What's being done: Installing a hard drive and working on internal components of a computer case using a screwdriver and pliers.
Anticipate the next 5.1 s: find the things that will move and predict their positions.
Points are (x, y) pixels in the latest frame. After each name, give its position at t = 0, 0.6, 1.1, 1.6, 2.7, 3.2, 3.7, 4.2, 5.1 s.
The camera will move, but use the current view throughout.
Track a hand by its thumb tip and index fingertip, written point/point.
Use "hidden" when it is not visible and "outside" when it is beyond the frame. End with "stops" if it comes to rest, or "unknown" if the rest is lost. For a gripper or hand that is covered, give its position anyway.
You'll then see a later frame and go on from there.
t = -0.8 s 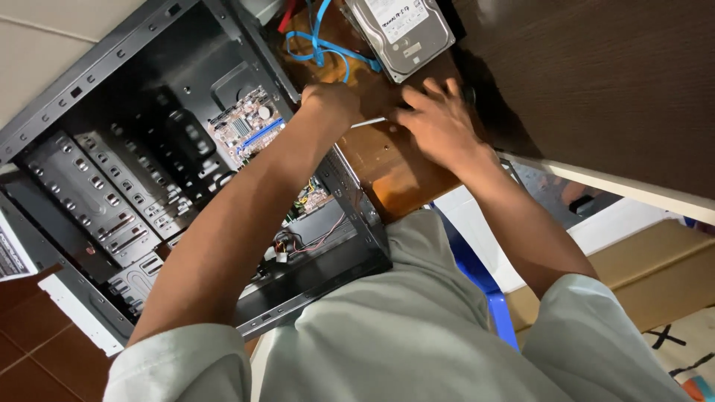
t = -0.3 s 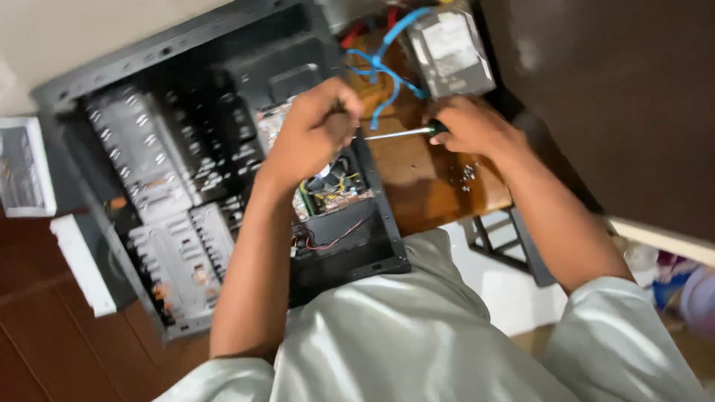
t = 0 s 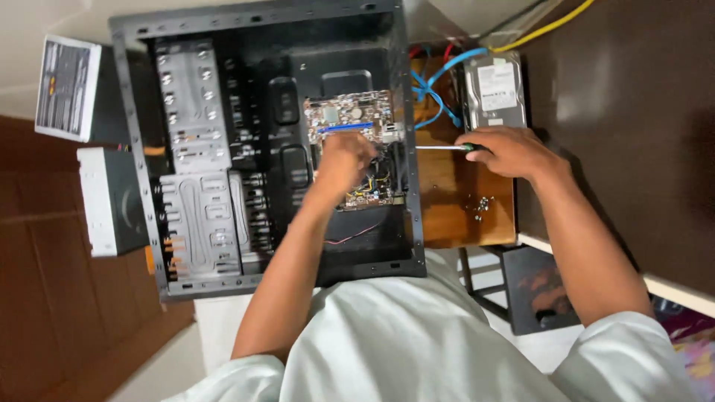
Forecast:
left hand: (360, 146)/(375, 146) (391, 183)/(390, 150) (416, 190)/(386, 151) (430, 197)/(389, 151) (432, 200)/(387, 153) (424, 197)/(381, 151) (427, 199)/(380, 149) stops
right hand: (467, 152)/(457, 141) (480, 164)/(480, 137) (469, 157)/(473, 137) (475, 150)/(477, 139) (480, 153)/(474, 139) (479, 158)/(483, 138) (475, 158)/(474, 139) (478, 153)/(481, 133) (476, 154)/(480, 135)

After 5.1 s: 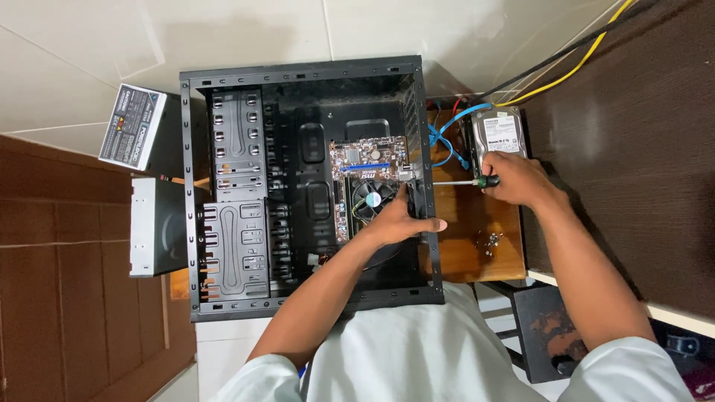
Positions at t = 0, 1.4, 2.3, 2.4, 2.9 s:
left hand: (451, 223)/(404, 181) (451, 222)/(406, 182) (451, 222)/(405, 183) (452, 222)/(406, 182) (442, 224)/(435, 200)
right hand: (486, 189)/(489, 173) (483, 186)/(476, 179) (481, 187)/(475, 177) (480, 190)/(475, 180) (481, 190)/(481, 177)

